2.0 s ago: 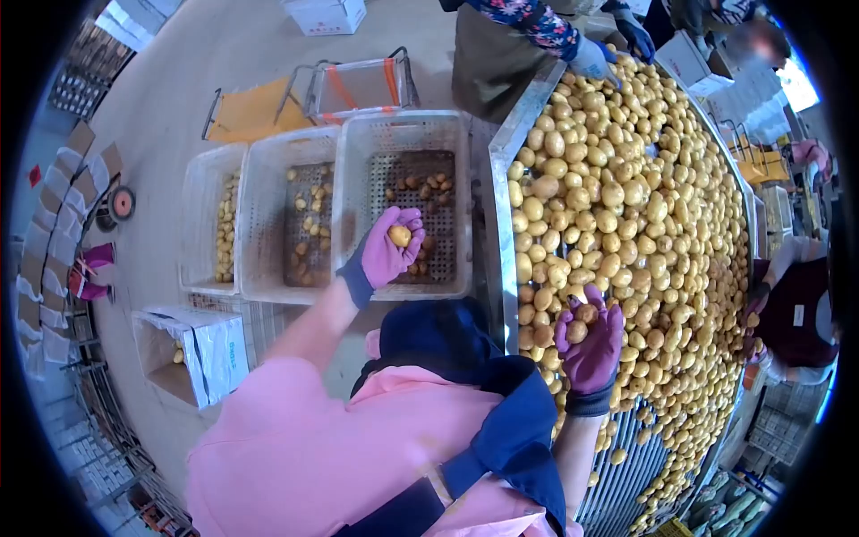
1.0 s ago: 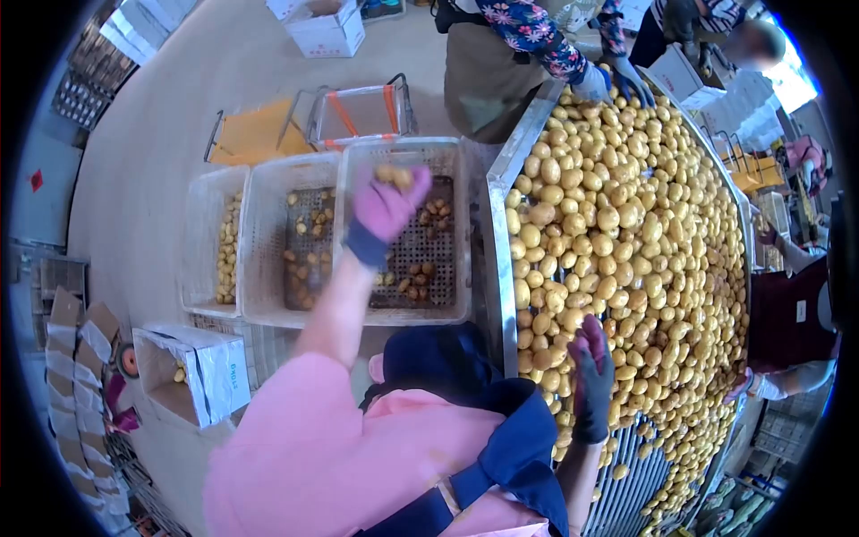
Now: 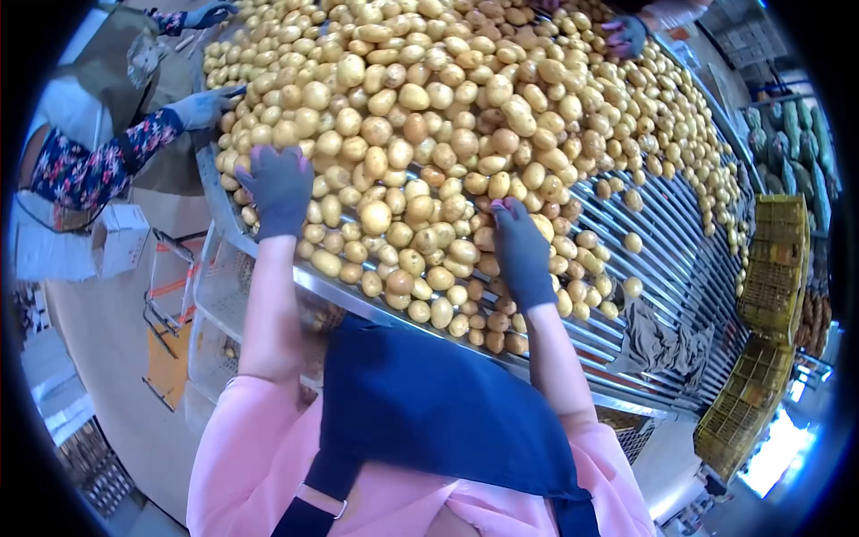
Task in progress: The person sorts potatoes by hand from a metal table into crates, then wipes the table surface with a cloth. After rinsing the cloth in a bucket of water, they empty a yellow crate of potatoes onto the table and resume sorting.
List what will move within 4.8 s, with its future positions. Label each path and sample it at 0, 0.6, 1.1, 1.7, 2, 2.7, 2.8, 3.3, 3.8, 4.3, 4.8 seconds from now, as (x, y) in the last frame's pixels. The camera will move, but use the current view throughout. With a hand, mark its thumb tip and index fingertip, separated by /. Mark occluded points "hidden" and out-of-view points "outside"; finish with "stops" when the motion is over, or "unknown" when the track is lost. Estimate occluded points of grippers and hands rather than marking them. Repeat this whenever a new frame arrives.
handful of potatoes: hidden hidden (452, 202) (323, 250) (257, 313) hidden hidden hidden hidden hidden hidden
handful of small potatoes: hidden hidden hidden hidden hidden hidden hidden (380, 259) (477, 258) (444, 259) (442, 253)
left hand: (309, 162)/(297, 152) (452, 188)/(458, 165) (452, 220)/(454, 190) (294, 230)/(323, 216) (236, 296)/(244, 278) (371, 221)/(373, 206) (381, 227)/(383, 212) (401, 262)/(399, 241) (453, 236)/(493, 236) (424, 228)/(459, 222) (429, 228)/(464, 222)
right hand: (502, 223)/(495, 208) (511, 216)/(501, 201) (475, 220)/(475, 195) (461, 224)/(446, 209) (456, 214)/(451, 198) (502, 324)/(498, 306) (478, 324)/(472, 307) (456, 308)/(457, 299) (452, 294)/(449, 273) (529, 248)/(532, 241) (473, 277)/(474, 247)

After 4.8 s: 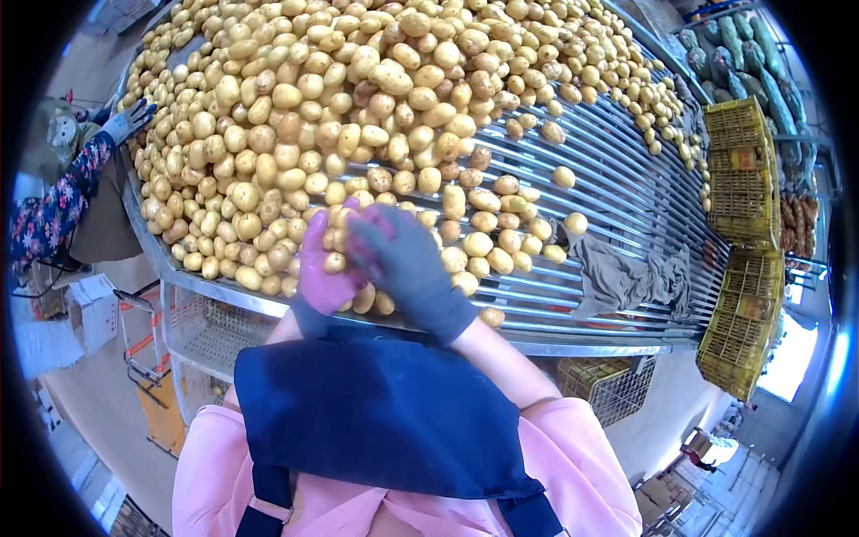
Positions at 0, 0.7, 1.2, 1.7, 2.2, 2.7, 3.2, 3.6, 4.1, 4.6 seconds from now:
handful of small potatoes: (338, 239) (316, 244) (151, 351) hidden hidden hidden hidden hidden hidden hidden
oval yellow potato: hidden hidden hidden (257, 241) (217, 321) (133, 447) hidden hidden hidden hidden
left hand: (318, 218)/(353, 202) (286, 217)/(318, 201) (133, 360)/(135, 338) (181, 285)/(195, 259) (197, 317)/(204, 294) (141, 454)/(135, 429) (139, 299)/(140, 295) (217, 265)/(214, 257) (266, 266)/(245, 236) (240, 201)/(220, 176)
right hand: (361, 254)/(349, 223) (457, 211)/(457, 201) (450, 200)/(454, 176) (270, 274)/(253, 212) (246, 334)/(212, 295) (287, 267)/(264, 246) (272, 271)/(265, 247) (275, 1)/outside outside (425, 292)/(414, 279)

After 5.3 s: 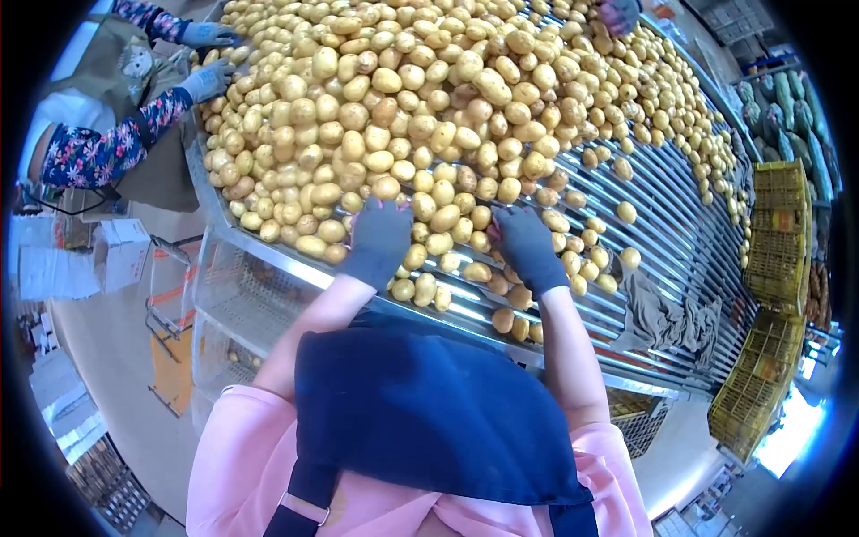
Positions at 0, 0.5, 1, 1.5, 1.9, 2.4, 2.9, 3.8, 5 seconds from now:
handful of small potatoes: hidden hidden (296, 280) (301, 271) (304, 264) (309, 254) (269, 290) hidden hidden
left hand: (401, 221)/(401, 220) (422, 248)/(421, 229) (279, 256)/(294, 245) (332, 214)/(329, 207) (335, 205)/(336, 201) (280, 237)/(306, 215) (244, 283)/(257, 259) (329, 191)/(284, 160) (383, 130)/(385, 105)
right hand: (494, 232)/(498, 224) (489, 242)/(489, 213) (362, 207)/(360, 204) (376, 195)/(373, 185) (428, 276)/(412, 265) (388, 278)/(375, 262) (279, 287)/(254, 250) (455, 242)/(461, 209) (456, 238)/(466, 207)

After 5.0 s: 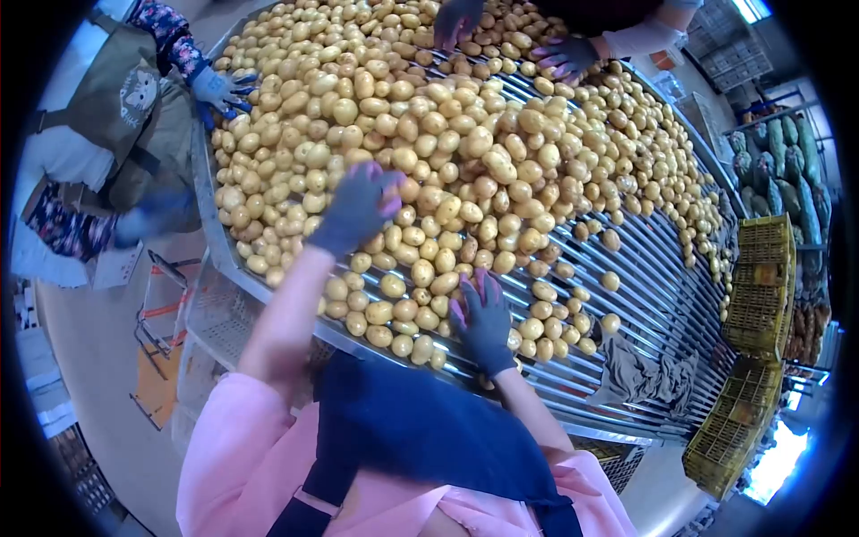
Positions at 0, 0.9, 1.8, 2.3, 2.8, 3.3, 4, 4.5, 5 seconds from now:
handful of potatoes: hidden hidden hidden hidden hidden hidden (449, 281) (407, 276) (392, 277)
left hand: (396, 201)/(399, 175) (367, 266)/(363, 240) (351, 273)/(341, 248) (454, 281)/(458, 261) (483, 247)/(485, 235) (494, 265)/(484, 252) (441, 275)/(458, 257) (398, 252)/(425, 257) (374, 262)/(396, 252)
right hand: (453, 305)/(464, 278) (471, 231)/(480, 207) (443, 247)/(443, 239) (522, 222)/(526, 211) (495, 347)/(496, 330) (540, 263)/(542, 248) (576, 219)/(577, 214) (569, 214)/(568, 199) (563, 231)/(570, 209)

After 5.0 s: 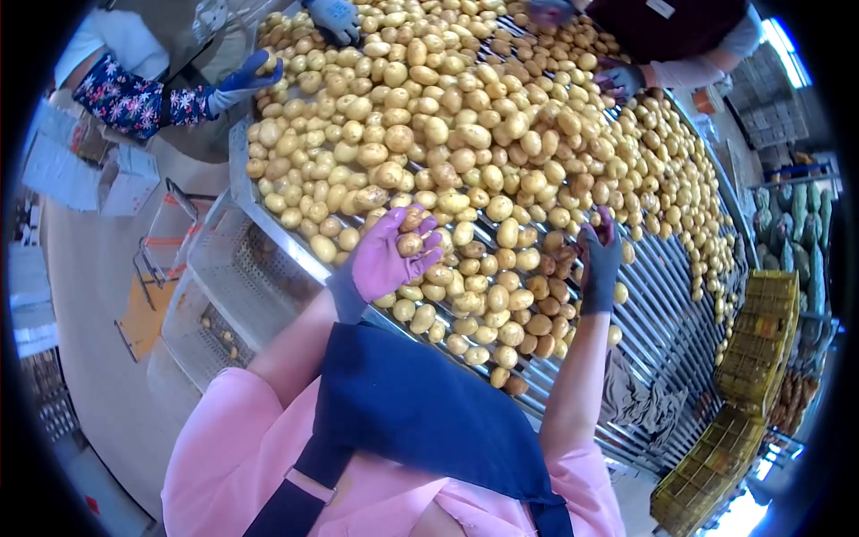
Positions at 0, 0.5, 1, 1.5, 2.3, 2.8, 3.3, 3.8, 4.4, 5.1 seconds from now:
grey-brown cloth: (642, 403) (642, 403) (642, 403) (642, 403) (642, 403) (642, 403) (642, 403) (642, 403) (657, 401) (541, 334)
handful of potatoes: (412, 232) (348, 255) (130, 261) hidden hidden hidden hidden hidden hidden hidden
handful of brownish potatoes: hidden (460, 251) (437, 264) (287, 284) (259, 286) hidden hidden hidden hidden hidden
left hand: (398, 213)/(421, 209) (337, 231)/(361, 218) (137, 251)/(146, 232) (270, 259)/(284, 246) (245, 273)/(251, 269) (263, 203)/(255, 180) (388, 209)/(395, 181) (349, 125)/(340, 105) (426, 245)/(432, 217) (328, 229)/(322, 204)
right hand: (584, 227)/(594, 209) (475, 228)/(459, 208) (432, 253)/(429, 224) (322, 273)/(324, 239) (463, 261)/(460, 248) (476, 293)/(505, 262) (381, 238)/(388, 194) (615, 318)/(630, 309) (664, 358)/(664, 350) (598, 363)/(603, 362)

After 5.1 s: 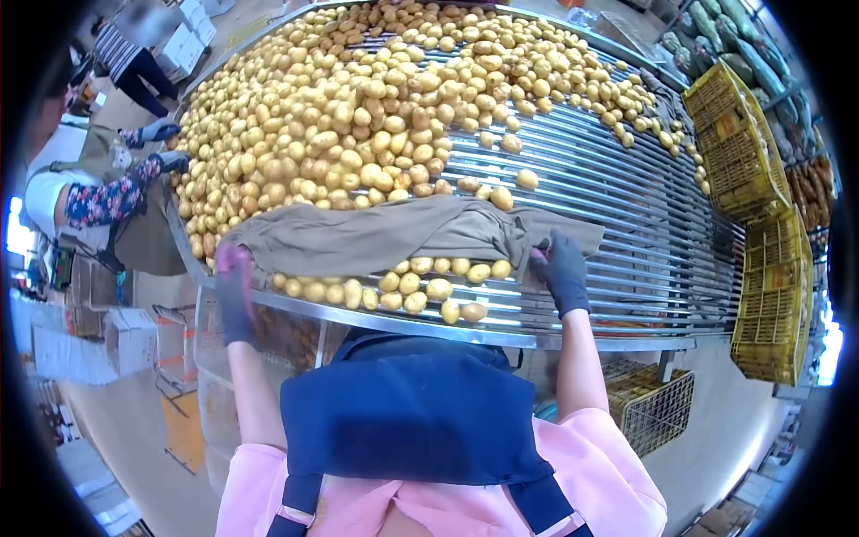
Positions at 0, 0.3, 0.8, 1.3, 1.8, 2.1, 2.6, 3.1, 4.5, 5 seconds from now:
grey-brown cloth: (403, 234) (414, 232) (542, 226) (482, 198) (395, 108) (387, 123) (398, 138) (386, 108) (381, 209) (399, 233)
left hand: (238, 254)/(234, 243) (390, 274)/(378, 248) (330, 267)/(321, 247) (121, 288)/(117, 265) (340, 73)/(317, 56) (368, 77)/(353, 56) (367, 162)/(360, 133) (363, 109)/(361, 109) (235, 243)/(230, 232) (369, 278)/(337, 243)
right hand: (536, 247)/(544, 244) (517, 248)/(527, 250) (778, 214)/(777, 200) (769, 196)/(760, 173) (477, 49)/(495, 27) (393, 77)/(393, 58) (435, 159)/(428, 135) (440, 83)/(439, 61) (583, 273)/(573, 262) (421, 268)/(423, 224)

